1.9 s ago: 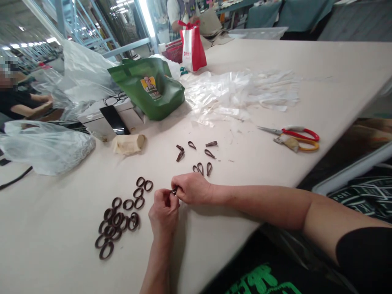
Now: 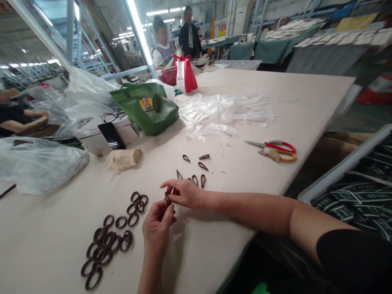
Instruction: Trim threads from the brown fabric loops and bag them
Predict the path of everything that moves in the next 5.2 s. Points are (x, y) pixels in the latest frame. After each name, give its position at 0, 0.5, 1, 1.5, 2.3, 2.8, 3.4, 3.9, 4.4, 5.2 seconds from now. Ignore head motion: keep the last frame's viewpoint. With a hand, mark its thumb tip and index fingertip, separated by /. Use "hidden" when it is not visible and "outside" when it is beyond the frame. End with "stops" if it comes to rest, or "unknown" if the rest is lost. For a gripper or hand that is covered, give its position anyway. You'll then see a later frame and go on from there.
red and yellow scissors: (273, 149) (273, 149) (273, 149) (273, 149) (271, 150) (261, 193) (254, 197) (258, 195) (270, 156) (266, 162)
brown fabric loop: (168, 198) (146, 208) (176, 266) (207, 221) (216, 190) (217, 188) (219, 190) (219, 190) (195, 213) (151, 246)
left hand: (173, 205)/(171, 207) (150, 216)/(147, 216) (178, 290)/(181, 293) (218, 239)/(209, 236) (224, 198)/(220, 201) (225, 197)/(221, 200) (227, 199)/(224, 202) (226, 199)/(224, 203) (199, 227)/(198, 229) (147, 256)/(148, 261)
right hand: (169, 198)/(160, 191) (172, 178)/(167, 174) (174, 271)/(174, 270) (269, 158)/(265, 157) (282, 158)/(278, 151) (264, 202)/(258, 189) (251, 201)/(247, 187) (252, 199)/(251, 185) (265, 152)/(261, 148) (161, 254)/(154, 251)

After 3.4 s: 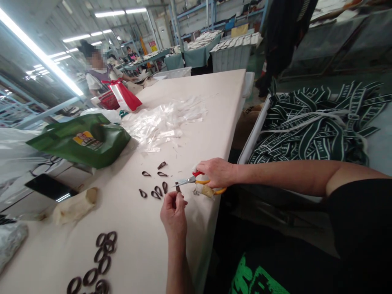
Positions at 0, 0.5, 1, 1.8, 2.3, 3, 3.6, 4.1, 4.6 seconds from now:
red and yellow scissors: (200, 181) (202, 178) (202, 145) (192, 149) stops
brown fabric loop: (178, 189) (178, 189) (157, 222) (117, 285) (118, 272) (132, 250) (134, 256) outside hidden
brown fabric loop: (143, 194) (143, 194) (143, 194) (143, 194) (143, 194) (143, 194) (143, 194) (140, 192) (128, 217)
left hand: (180, 194)/(181, 197) (181, 194)/(182, 197) (158, 230)/(162, 233) (115, 289)/(120, 293) (113, 273)/(119, 272) (129, 257)/(133, 256) (134, 262)/(137, 270) outside (108, 251)/(107, 247)
right hand: (202, 185)/(197, 175) (203, 183)/(200, 172) (201, 143)/(198, 140) (130, 278)/(123, 280) (128, 269)/(127, 270) (140, 243)/(134, 247) (141, 249)/(138, 251) (138, 193)/(142, 186) (128, 215)/(130, 217)

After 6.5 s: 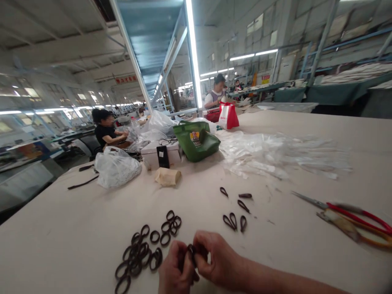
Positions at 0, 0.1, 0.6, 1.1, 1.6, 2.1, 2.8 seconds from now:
brown fabric loop: (192, 252) (190, 248) (190, 245) (191, 249) (144, 247) hidden hidden
brown fabric loop: (224, 192) (224, 192) (224, 192) (224, 192) (224, 193) (188, 249) (196, 250)
right hand: (198, 263)/(198, 259) (198, 257)/(198, 252) (199, 247)/(198, 242) (199, 255)/(198, 249) (224, 193)/(226, 194) (194, 253)/(194, 254) (200, 250)/(191, 245)

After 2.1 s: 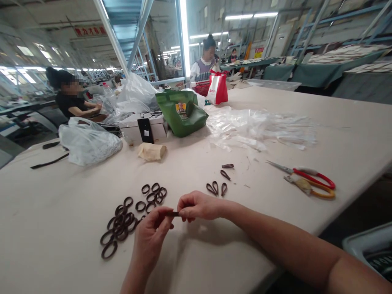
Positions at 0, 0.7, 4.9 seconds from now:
left hand: (173, 214)/(172, 212) (187, 220)/(183, 226) unknown

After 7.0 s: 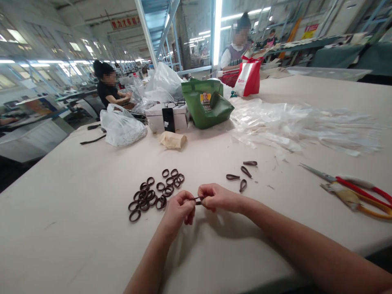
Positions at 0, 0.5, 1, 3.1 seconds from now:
brown fabric loop: (198, 201) (201, 208) (162, 186) hidden
brown fabric loop: (232, 177) (232, 177) (232, 177) (197, 199)
left hand: (194, 202)/(193, 203) (201, 208)/(194, 213) (168, 190)/(161, 190) (198, 196)/(191, 201)
right hand: (206, 206)/(203, 202) (209, 214)/(206, 211) (236, 178)/(236, 174) (210, 207)/(203, 204)

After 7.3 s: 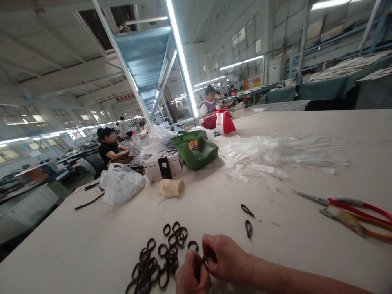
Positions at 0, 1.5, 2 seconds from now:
brown fabric loop: (204, 260) (165, 254) hidden
brown fabric loop: (249, 229) (247, 228) (217, 238)
left hand: (205, 261)/(201, 267) (168, 255)/(162, 259) (174, 251)/(173, 252)
right hand: (211, 262)/(206, 257) (248, 219)/(241, 221) (223, 241)/(218, 241)

